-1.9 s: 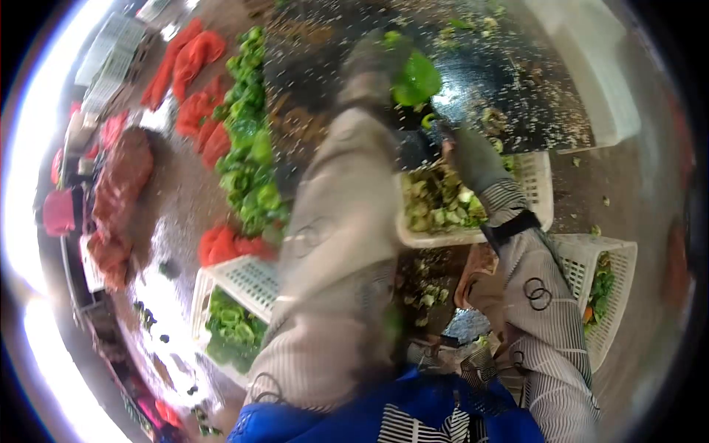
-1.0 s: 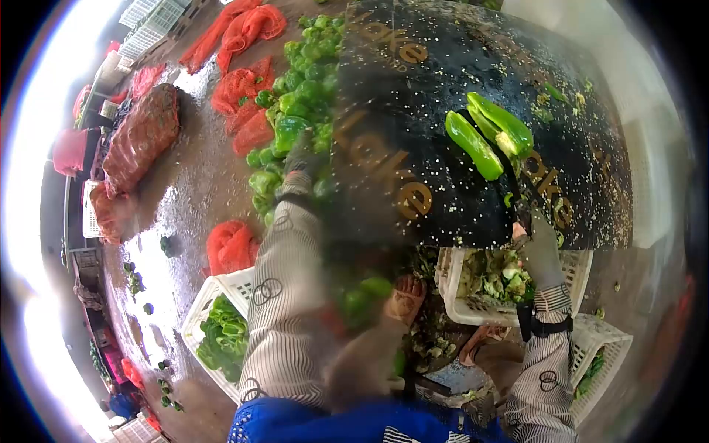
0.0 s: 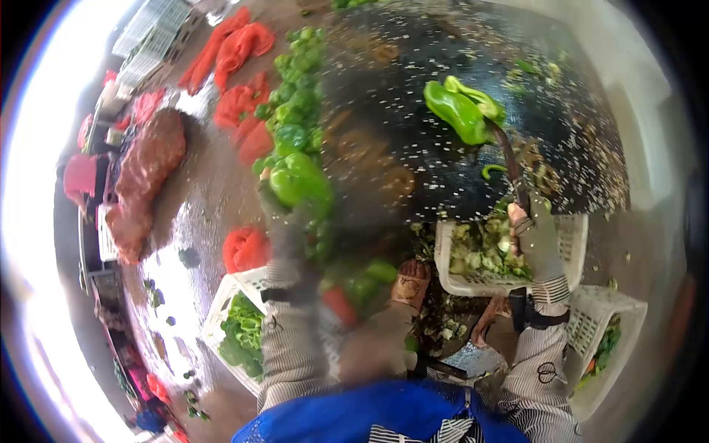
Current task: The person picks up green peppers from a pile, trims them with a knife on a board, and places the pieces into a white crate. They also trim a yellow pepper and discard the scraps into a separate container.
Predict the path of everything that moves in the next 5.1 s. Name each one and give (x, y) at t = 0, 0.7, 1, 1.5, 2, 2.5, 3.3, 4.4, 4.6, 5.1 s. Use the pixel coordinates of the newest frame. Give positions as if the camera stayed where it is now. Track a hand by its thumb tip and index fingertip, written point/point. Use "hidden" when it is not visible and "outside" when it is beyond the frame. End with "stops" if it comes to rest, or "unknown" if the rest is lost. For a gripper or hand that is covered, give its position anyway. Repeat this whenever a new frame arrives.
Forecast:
dark-bladed knife: (511, 164) (472, 225) (471, 223) hidden hidden hidden (473, 177) (463, 160) (463, 158) (509, 194)
large green pepper half: (299, 181) (435, 178) (427, 181) (452, 175) (407, 151) (516, 123) stops
left hand: (314, 192)/(281, 164) (458, 199)/(416, 149) (434, 208)/(390, 158) (451, 195)/(441, 157) (403, 125)/(401, 114) (437, 90)/(437, 76) (313, 136)/(290, 121) (321, 152)/(313, 140) (313, 161)/(307, 152) (420, 166)/(414, 143)
right hand: (511, 205)/(509, 203) (472, 247)/(482, 226) (462, 247)/(471, 230) (458, 226)/(465, 213) (470, 245)/(479, 223) (489, 222)/(501, 198) (461, 184)/(472, 178) (464, 188)/(473, 179) (469, 193)/(476, 179) (504, 207)/(516, 192)

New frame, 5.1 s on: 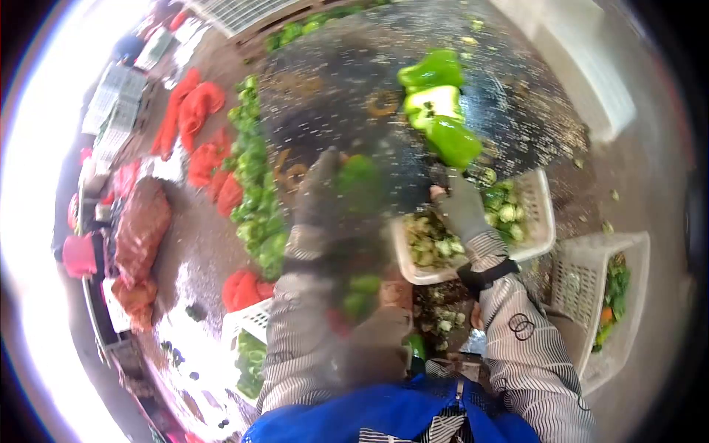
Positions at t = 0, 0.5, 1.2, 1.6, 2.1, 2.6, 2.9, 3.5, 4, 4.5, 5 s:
dark-bladed knife: (436, 173) hidden hidden hidden (518, 180) (520, 145) (520, 127) stops
large green pepper half: (433, 106) (433, 106) (433, 106) (433, 106) (433, 106) (452, 89) (564, 124) (559, 215) (553, 200) (521, 222) (550, 191)
dark green pepper half: (360, 181) (396, 157) (388, 151) (380, 147) (410, 152) stops
left hand: (344, 175)/(334, 157) (395, 152)/(366, 125) (380, 142)/(361, 119) (366, 133)/(353, 118) (405, 110)/(394, 91) (435, 91)/(422, 78) (532, 135)/(522, 113) (533, 233)/(526, 210) (539, 220)/(537, 198) (516, 205)/(519, 192) (534, 240)/(535, 217)
right hand: (434, 186)/(444, 169) (440, 214)/(442, 182) (415, 200)/(415, 187) (406, 192)/(406, 185) (515, 194)/(521, 186) (510, 119)/(519, 102) (549, 157)/(561, 97) (575, 242)/(576, 194) (546, 218)/(572, 178) (524, 228)/(530, 187) (554, 207)/(556, 179)

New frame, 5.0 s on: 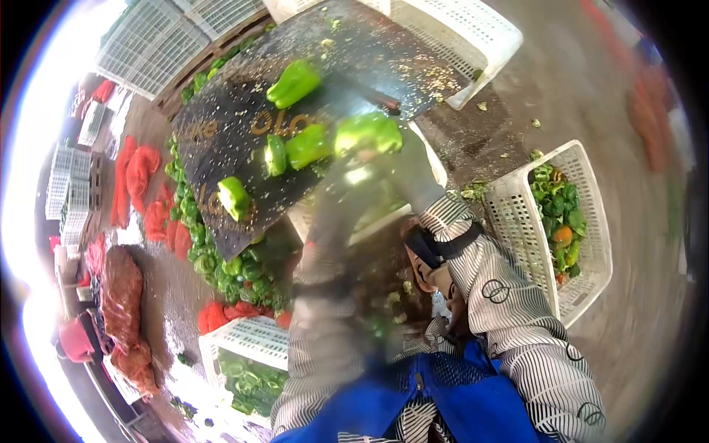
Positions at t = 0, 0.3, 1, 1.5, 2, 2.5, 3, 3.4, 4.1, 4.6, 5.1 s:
large green pepper half: (368, 135) (392, 119) (357, 157) (357, 169) (350, 177) (337, 154) (281, 177) (326, 162) (317, 167) (363, 167) hidden
left hand: (369, 181)/(366, 162) (352, 165)/(324, 131) (354, 173)/(330, 143) (353, 186)/(348, 164) (345, 186)/(339, 159) (345, 190)/(307, 151) (234, 194)/(280, 153) (302, 181)/(336, 162) (282, 179)/(314, 148) (379, 191)/(362, 145) (181, 328)/(125, 305)
right hand: (380, 146)/(377, 122) (403, 128)/(395, 118) (386, 142)/(373, 128) (365, 153)/(371, 143) (369, 164)/(358, 154) (355, 175)/(345, 156) (354, 154)/(338, 146) (337, 197)/(327, 179) (356, 170)/(352, 146) (380, 162)/(371, 146) (384, 147)/(373, 128)

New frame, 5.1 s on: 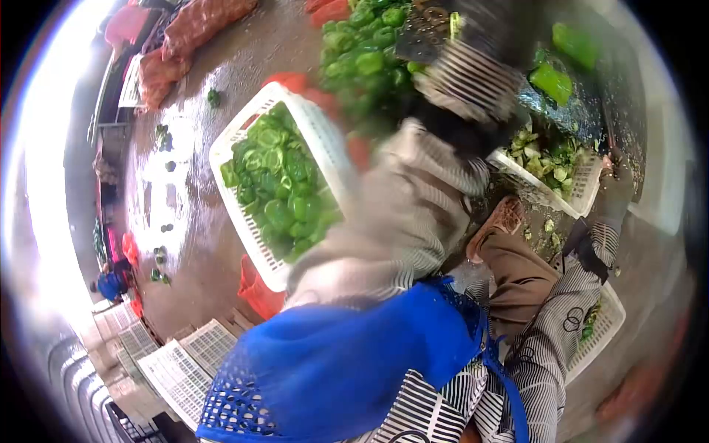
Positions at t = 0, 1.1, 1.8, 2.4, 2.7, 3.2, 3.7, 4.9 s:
dark-bladed knife: (611, 124) (611, 124) (611, 124) (611, 124) (611, 124) (611, 124) (611, 124) (606, 102)
dark green pepper half: (526, 54) (526, 54) (535, 52) (612, 134) (606, 140) (590, 133) (601, 134) (544, 56)
left hand: (552, 42)/outside (304, 167)/(298, 155) (541, 73)/(534, 51) (601, 129)/(616, 129) (597, 143)/(613, 145) (588, 135)/(605, 127) (605, 151)/(618, 107) (564, 58)/(559, 63)
right hand: (607, 160)/(612, 143) (607, 175)/(610, 159) (611, 177)/(617, 162) (621, 169)/(631, 143) (620, 157)/(624, 142) (628, 169)/(632, 162) (625, 155)/(616, 137) (611, 127)/(617, 117)

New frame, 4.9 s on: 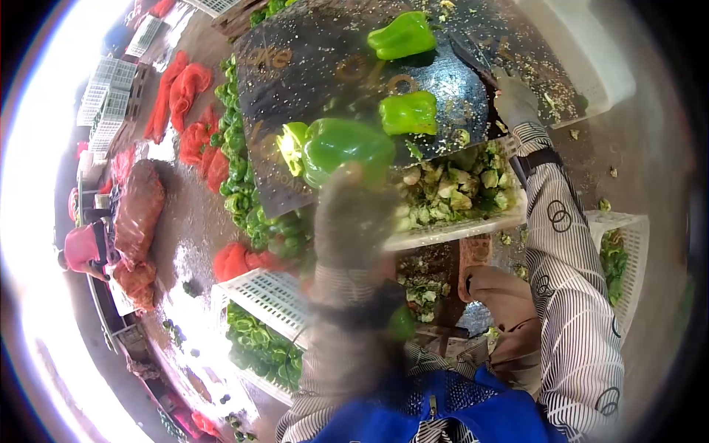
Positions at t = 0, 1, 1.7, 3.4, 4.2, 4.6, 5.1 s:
dark-bladed knife: (476, 66) (503, 242) (505, 190) (490, 250) (504, 108) (509, 112) hidden
light green pepper half: (408, 114) (408, 114) (408, 114) (408, 114) (408, 114) (424, 101) (432, 136)
dark green pepper half: (348, 153) (417, 212) (418, 225) (182, 322) hidden hidden hidden
left hand: (352, 162)/(362, 154) (411, 229)/(410, 207) (429, 246)/(424, 210) (216, 326)/(187, 286) (376, 157)/(368, 127) (421, 116)/(410, 82) (414, 157)/(404, 128)
right hand: (500, 91)/(500, 70) (509, 259)/(520, 235) (481, 260)/(484, 234) (496, 266)/(500, 251) (518, 143)/(525, 122) (509, 130)/(516, 115) (489, 215)/(496, 191)

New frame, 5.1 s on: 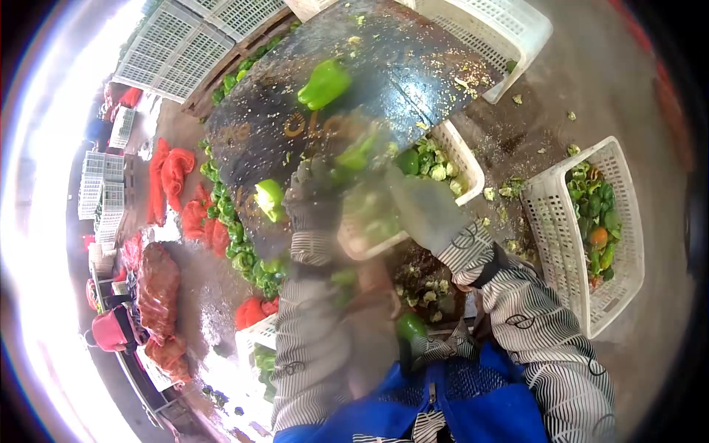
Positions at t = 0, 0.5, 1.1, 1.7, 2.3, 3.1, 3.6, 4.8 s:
light green pepper half: (354, 157) (284, 214) (292, 208) (297, 203) (320, 196) hidden hidden hidden
left hand: (340, 178)/(325, 161) (309, 247)/(299, 235) (299, 226)/(260, 215) (288, 225)/(304, 197) (349, 218)/(329, 193) (322, 358)/(297, 335) (334, 429)/(318, 423) (317, 363)/(304, 356)
right hand: (402, 198)/(401, 178) (401, 171)/(397, 148) (287, 219)/(289, 193) (358, 195)/(354, 162) (352, 204)/(342, 185) (379, 180)/(377, 173) (396, 191)/(393, 183) (418, 202)/(417, 190)

